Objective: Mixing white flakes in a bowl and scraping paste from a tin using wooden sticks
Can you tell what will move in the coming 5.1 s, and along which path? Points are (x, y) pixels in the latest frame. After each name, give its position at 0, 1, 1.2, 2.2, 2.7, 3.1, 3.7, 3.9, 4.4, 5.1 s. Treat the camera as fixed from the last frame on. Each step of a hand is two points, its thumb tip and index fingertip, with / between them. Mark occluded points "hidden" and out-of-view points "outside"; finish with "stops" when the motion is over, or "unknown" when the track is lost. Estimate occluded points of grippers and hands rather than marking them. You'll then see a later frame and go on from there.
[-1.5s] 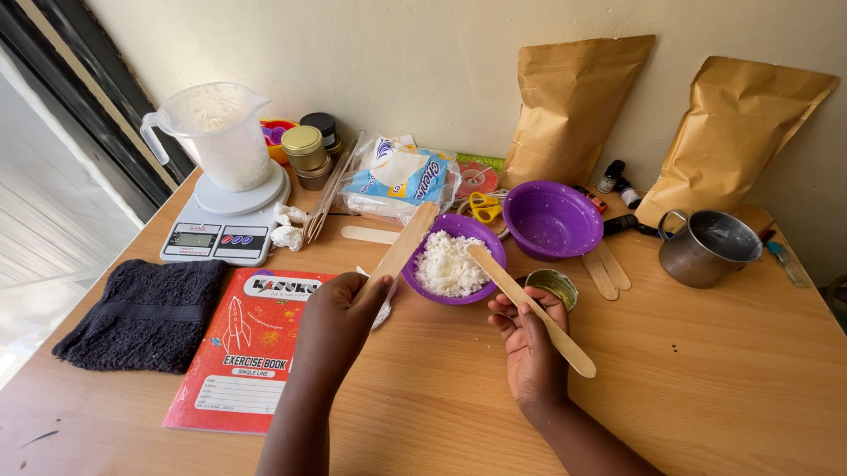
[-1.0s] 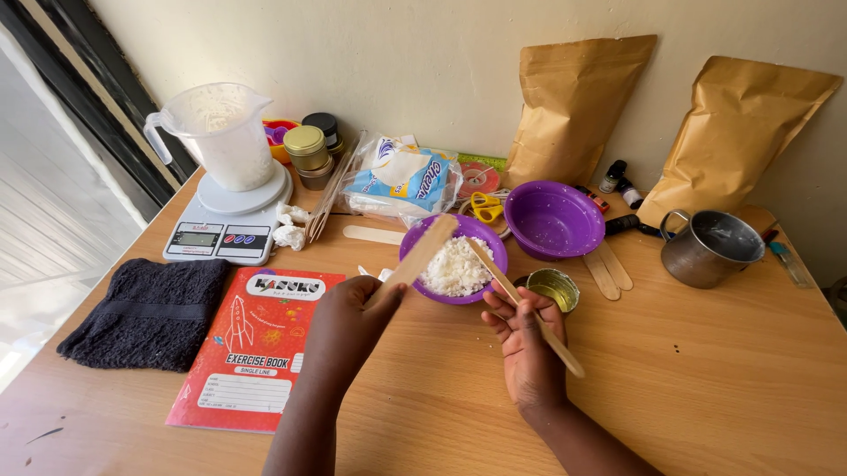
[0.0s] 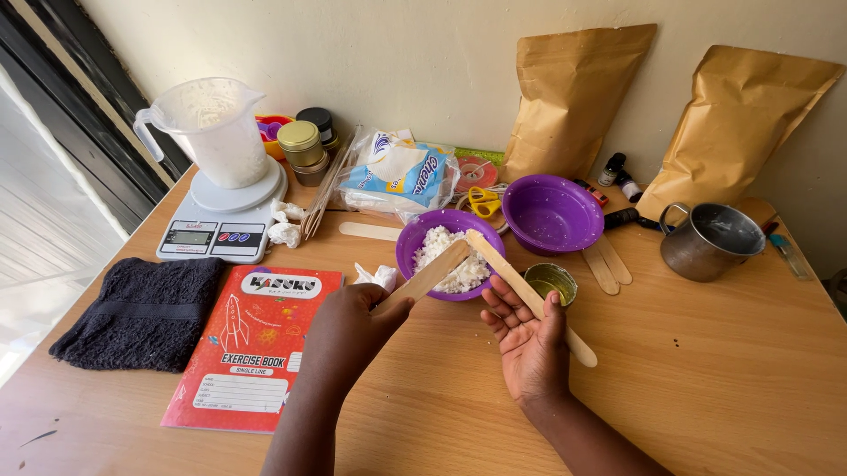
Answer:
wide wooden craft stick: (422, 282) (402, 267) (414, 275) (414, 255) stops
wide wooden craft stick with paste on its tip: (531, 297) (530, 298) (529, 311) (493, 299) (484, 256) (471, 246) stops
small open gold tin of paste: (549, 286) (549, 286) (549, 286) (549, 286) (549, 286) (549, 286) (536, 287) (536, 282) (532, 284) (558, 287)
left hand: (411, 303)/(395, 323) (393, 287)/(360, 320) (404, 296)/(371, 326) (419, 285)/(401, 262) (416, 280)/(379, 255) (381, 271)/(350, 253) (434, 325)/(415, 303) (429, 325)/(415, 306) (437, 319)/(431, 307) (400, 296)/(395, 282)
right hand: (555, 292)/(504, 276) (549, 297)/(509, 270) (533, 304)/(504, 272) (500, 339)/(486, 299) (476, 262)/(493, 230) (520, 236)/(524, 217) (520, 307)/(583, 261) (517, 302)/(577, 259) (514, 309)/(566, 259) (536, 309)/(586, 265)

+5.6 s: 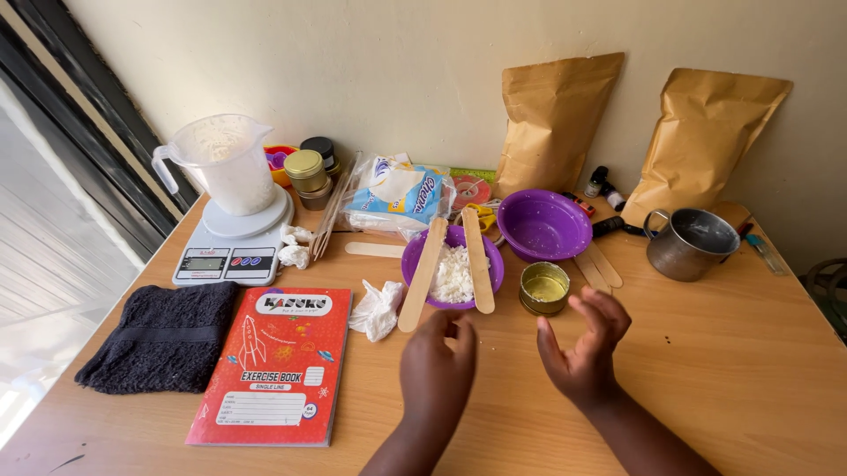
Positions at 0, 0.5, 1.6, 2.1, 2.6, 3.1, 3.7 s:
crumpled white tissue: (377, 309) (377, 309) (377, 309) (377, 309) (385, 303) (465, 370) (486, 377)
left hand: (465, 321)/(465, 321) (457, 336)/(439, 311) (500, 362)/(494, 339) (490, 349)/(486, 394) (389, 319)/(371, 297) (449, 377)/(448, 372) (484, 358)/(494, 333)
right hand: (546, 321)/(576, 298) (522, 330)/(516, 318) (470, 435)/(447, 367) (563, 321)/(555, 306) (536, 332)/(531, 347) (493, 421)/(507, 390) (474, 402)/(486, 359)

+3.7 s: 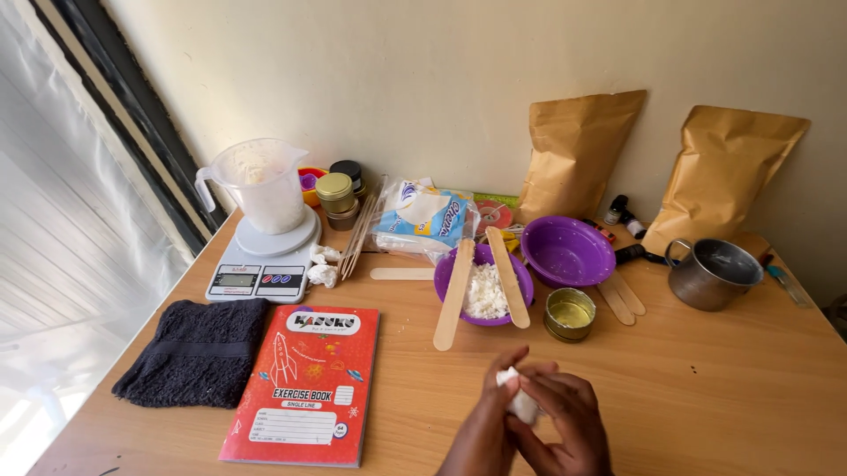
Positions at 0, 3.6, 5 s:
crumpled white tissue: (519, 397) (350, 325) (329, 301)
right hand: (510, 422)/(522, 379) (417, 287)/(406, 267) (356, 303)/(344, 308)

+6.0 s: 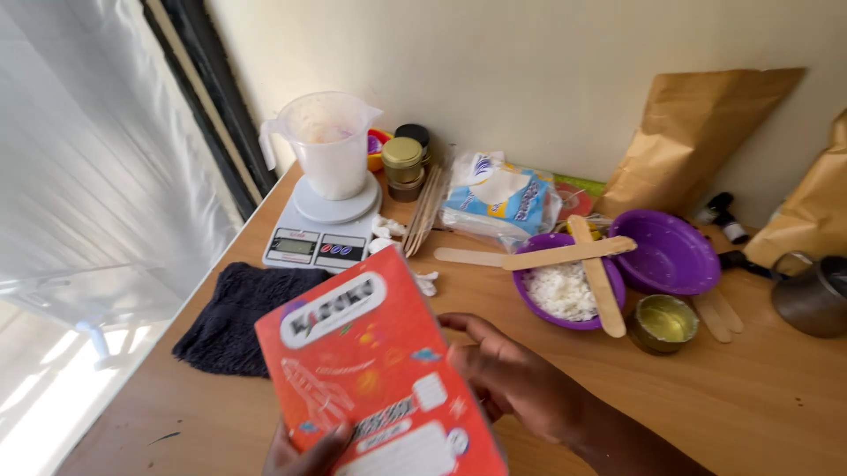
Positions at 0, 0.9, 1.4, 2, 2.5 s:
red exercise book: (377, 383) (507, 194) stops
left hand: (347, 425)/(331, 392) (431, 293)/(430, 283) (448, 285)/(453, 289) (468, 302)/(472, 295) (571, 326)/(534, 267)
right hand: (455, 353)/(431, 329) (566, 211)/(576, 186) (534, 363)/(521, 349) (642, 367)/(654, 345) (629, 335)/(631, 305)

